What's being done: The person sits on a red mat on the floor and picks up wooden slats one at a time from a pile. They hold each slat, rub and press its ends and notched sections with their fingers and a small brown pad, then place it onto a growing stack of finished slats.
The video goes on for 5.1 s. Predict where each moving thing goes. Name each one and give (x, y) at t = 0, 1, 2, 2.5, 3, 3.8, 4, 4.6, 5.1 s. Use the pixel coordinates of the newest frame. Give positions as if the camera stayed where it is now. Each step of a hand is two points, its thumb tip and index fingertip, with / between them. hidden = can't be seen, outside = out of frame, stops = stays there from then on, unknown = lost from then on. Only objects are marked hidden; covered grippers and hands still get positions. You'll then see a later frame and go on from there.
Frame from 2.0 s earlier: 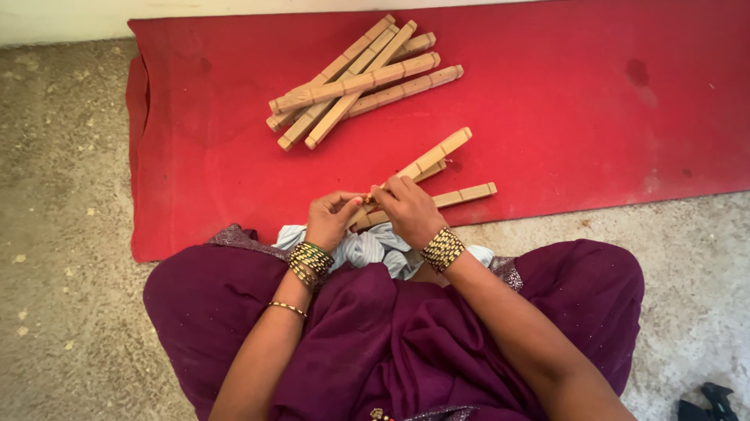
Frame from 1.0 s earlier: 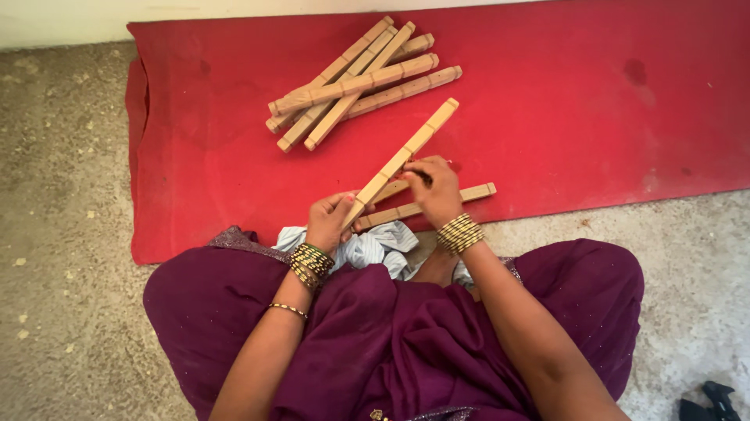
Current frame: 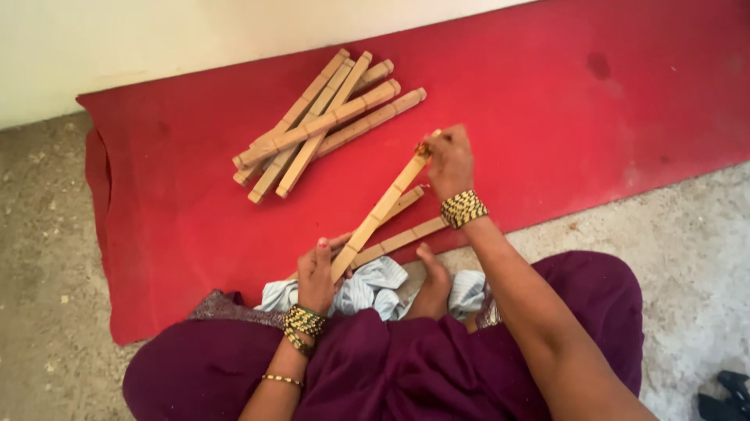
notched wooden slat: (384, 206) (375, 204) (324, 108) stops
notched wooden slat: (357, 232) (357, 232) (357, 232) (357, 232) (367, 224) (420, 200) (406, 210) (366, 222) (371, 229)
small brown pad: (423, 149) (398, 167) (404, 189) (423, 171) (430, 169) (437, 171) (433, 171) (437, 192) (401, 194)
left hand: (321, 238)/(351, 237) (346, 252)/(356, 244) (299, 155)/(290, 137) (301, 180)/(285, 152) (328, 248)/(320, 243) (363, 238)/(360, 218) (352, 245)/(349, 224) (275, 228)/(296, 223) (289, 220)/(323, 219)
right hand: (432, 143)/(426, 139) (404, 166)/(396, 164) (415, 184)/(409, 178) (433, 169)/(430, 164) (439, 169)/(434, 154) (469, 146)/(438, 152) (464, 145)/(437, 155) (438, 163)/(437, 171) (396, 194)/(396, 174)

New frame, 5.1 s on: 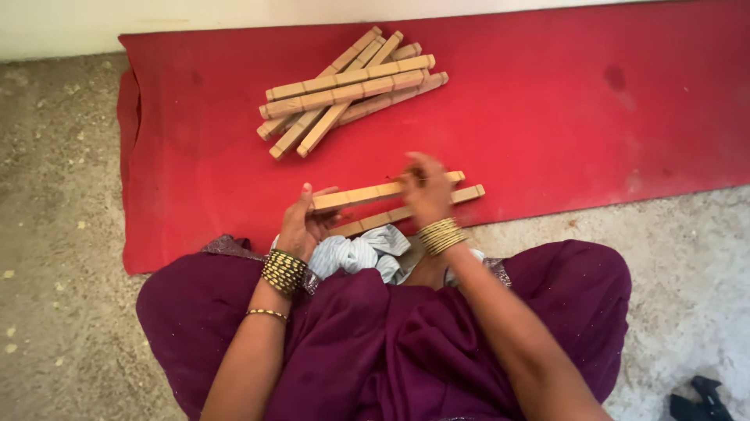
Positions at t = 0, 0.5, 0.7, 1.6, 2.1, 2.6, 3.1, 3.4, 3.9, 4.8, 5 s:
notched wooden slat: (384, 191) (392, 182) (441, 173) (432, 178) (390, 189) (384, 189) (380, 189) (380, 191) (371, 181) (377, 187) (379, 184)
small brown pad: (411, 175) (341, 196) (372, 205) (451, 168) (411, 177) (316, 217) (382, 184) hidden hidden (435, 157) (400, 168)
left hand: (302, 185)/(333, 191) (299, 190)/(325, 194) (313, 193)/(331, 192) (360, 204)/(363, 195) (315, 206)/(320, 197) (301, 207)/(322, 204) (301, 203)/(330, 196) (294, 199)/(327, 204) (286, 196)/(325, 198) (321, 210)/(334, 198) (320, 208)/(335, 196)
right hand: (406, 175)/(409, 156) (354, 195)/(346, 185) (376, 198)/(369, 192) (463, 163)/(464, 156) (423, 171)/(417, 165) (339, 221)/(327, 214) (383, 182)/(377, 182) (332, 219)/(329, 203) (425, 167)/(421, 165) (442, 157)/(433, 157) (401, 176)/(399, 173)

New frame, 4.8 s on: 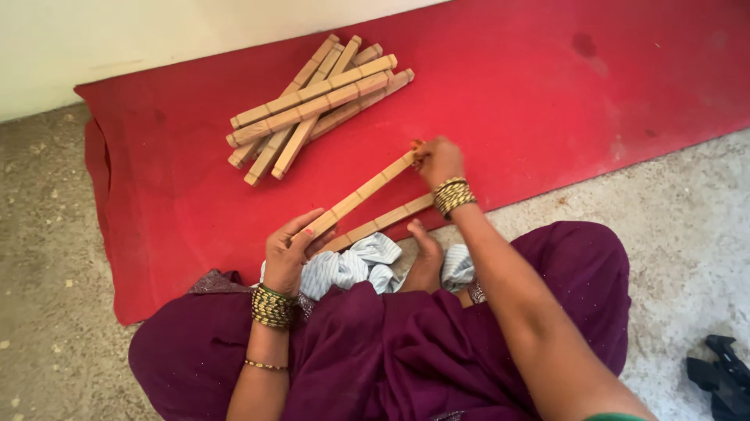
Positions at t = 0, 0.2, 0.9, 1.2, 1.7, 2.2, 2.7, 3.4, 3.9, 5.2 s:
small brown pad: (417, 153) (383, 171) (397, 153) (414, 159) (292, 226) (384, 173) (367, 189) (298, 235) (411, 169) hidden
left hand: (309, 227)/(320, 212) (307, 225)/(321, 210) (304, 229)/(308, 214) (307, 241)/(306, 216) (282, 219)/(302, 213) (280, 217)/(300, 213) (287, 221)/(305, 218) (290, 220)/(293, 205) (287, 216)/(296, 203) (297, 222)/(306, 217)
right hand: (424, 152)/(415, 154) (385, 178)/(383, 176) (411, 150)/(407, 150) (425, 151)/(419, 148) (316, 236)/(305, 230) (393, 175)/(380, 177) (375, 189)/(366, 188) (319, 236)/(306, 228) (411, 166)/(409, 166) (351, 199)/(348, 194)

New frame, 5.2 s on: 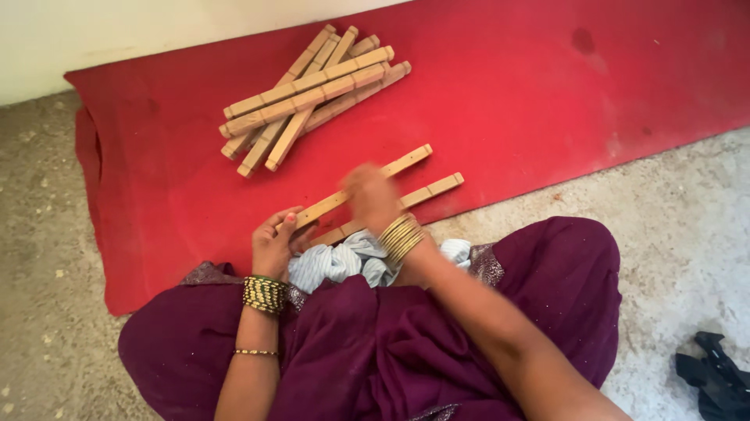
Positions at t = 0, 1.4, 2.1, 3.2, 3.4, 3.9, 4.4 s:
left hand: (292, 215)/(301, 210) (292, 217)/(308, 215) (309, 232)/(309, 218) (311, 230)/(312, 217) (309, 231)/(308, 214) (286, 214)/(301, 210) (287, 215)/(302, 208)
right hand: (346, 193)/(344, 188) (427, 147)/(423, 148) (314, 232)/(302, 229) (412, 147)/(413, 149) (429, 137)/(425, 132) (323, 216)/(315, 212) (435, 153)/(431, 154)

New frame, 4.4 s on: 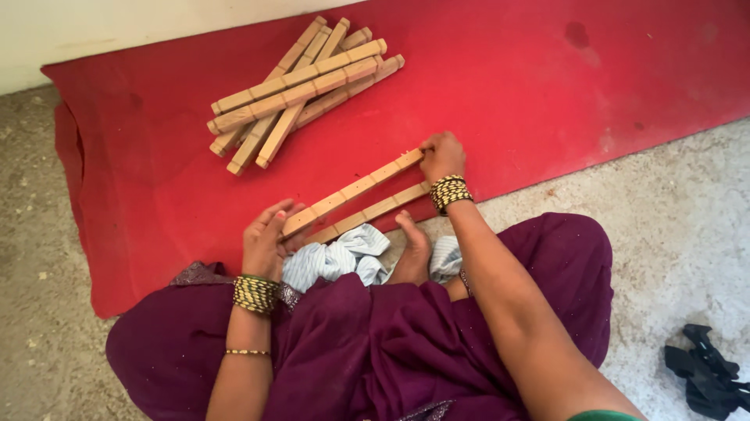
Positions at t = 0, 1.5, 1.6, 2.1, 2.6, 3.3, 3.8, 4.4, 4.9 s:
notched wooden slat: (353, 191) (352, 182) (353, 181) (355, 184) (349, 179) (312, 58) (302, 62) stops
notched wooden slat: (381, 208) (381, 208) (381, 208) (381, 208) (381, 208) (381, 208) (381, 208) (382, 190) (366, 197)
small brown pad: (422, 151) hidden hidden (404, 139) (360, 178) (410, 162) (411, 151) (437, 136) (421, 158)
left hand: (279, 213)/(294, 205) (291, 218)/(306, 210) (291, 220)/(303, 212) (304, 220)/(312, 211) (296, 211)/(306, 206) (245, 95)/(247, 77) (279, 140)/(277, 113) (316, 220)/(303, 208) (300, 203)/(321, 200)
right hand: (428, 148)/(424, 150) (314, 232)/(310, 223) (313, 231)/(305, 225) (405, 135)/(400, 138) (356, 180)/(350, 176) (405, 157)/(400, 155) (416, 144)/(412, 136) (443, 130)/(442, 118) (415, 159)/(413, 151)

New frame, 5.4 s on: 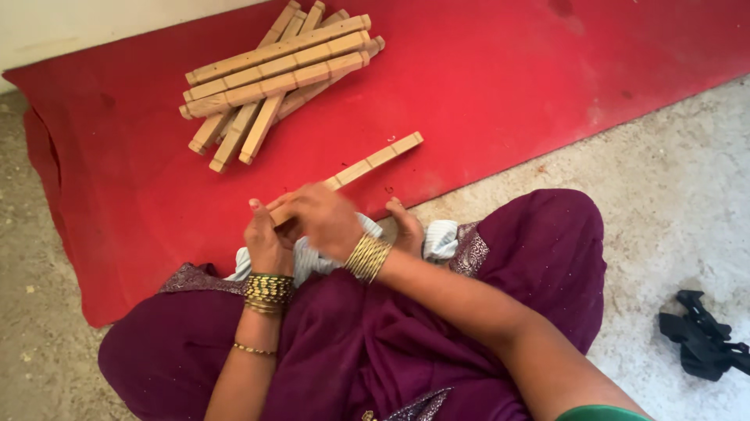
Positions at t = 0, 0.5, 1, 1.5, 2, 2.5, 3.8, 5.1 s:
small brown pad: (288, 222) (379, 151) (351, 164) (386, 148) (417, 132) (407, 131) hidden (362, 152)
left hand: (248, 202)/(289, 197) (244, 202)/(296, 191) (248, 205)/(295, 197) (251, 202)/(294, 197) (254, 204)/(301, 200) (283, 200)/(294, 190) (266, 207)/(290, 205) (266, 200)/(290, 201)
right hand: (303, 221)/(289, 210) (375, 150)/(373, 145) (364, 179)/(352, 172) (304, 212)/(295, 205) (414, 127)/(416, 132) (403, 130)/(402, 125) (327, 201)/(316, 192) (371, 151)/(366, 157)

